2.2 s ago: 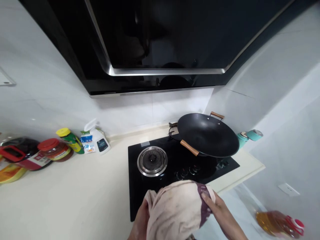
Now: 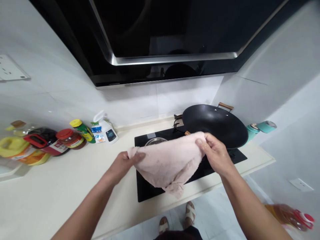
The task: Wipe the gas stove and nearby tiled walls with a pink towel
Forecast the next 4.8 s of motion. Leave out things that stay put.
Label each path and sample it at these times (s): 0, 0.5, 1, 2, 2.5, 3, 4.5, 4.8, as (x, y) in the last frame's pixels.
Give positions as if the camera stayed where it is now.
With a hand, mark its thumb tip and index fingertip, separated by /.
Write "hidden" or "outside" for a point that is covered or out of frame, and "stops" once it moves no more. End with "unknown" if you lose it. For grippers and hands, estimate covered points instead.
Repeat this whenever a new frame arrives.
pink towel: (169, 162) (160, 148) (155, 159) (159, 182) (162, 181) (161, 181) (158, 179) (179, 180)
left hand: (145, 154)/(143, 157) (118, 148)/(113, 155) (116, 140)/(103, 149) (134, 175)/(132, 170) (153, 166)/(163, 167) (136, 181)/(137, 178) unknown
right hand: (197, 141)/(195, 142) (204, 133)/(194, 125) (183, 144)/(182, 132) (180, 166)/(179, 161) (171, 179)/(167, 170) (165, 163)/(158, 161) (160, 183)/(155, 171) (192, 186)/(186, 174)

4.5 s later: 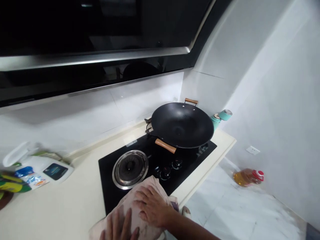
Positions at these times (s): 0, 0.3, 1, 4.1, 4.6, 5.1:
pink towel: (135, 213) (163, 197) (214, 149) (207, 152) (193, 167) (195, 165)
right hand: (139, 217)/(130, 204) (177, 199)/(169, 187) (214, 141)/(217, 137) (198, 144)/(197, 136) (186, 164)/(179, 156) (188, 160)/(180, 156)

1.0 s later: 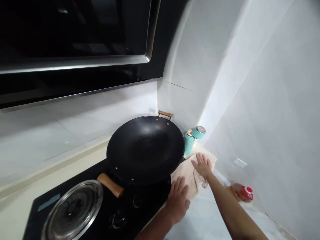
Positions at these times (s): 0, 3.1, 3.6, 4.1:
pink towel: (191, 173) (183, 177) (162, 204) (164, 200)
right hand: (193, 161)/(197, 155) (174, 167)/(173, 156) (153, 199)/(146, 187) (156, 194)/(147, 187)

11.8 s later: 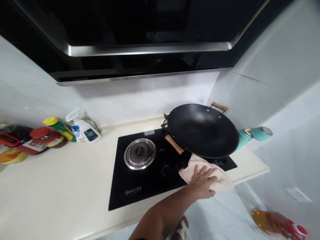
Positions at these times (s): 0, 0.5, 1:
pink towel: (205, 174) (155, 194) (74, 220)
left hand: (218, 194)/(218, 179) (163, 219)/(163, 195) (83, 221)/(86, 207)

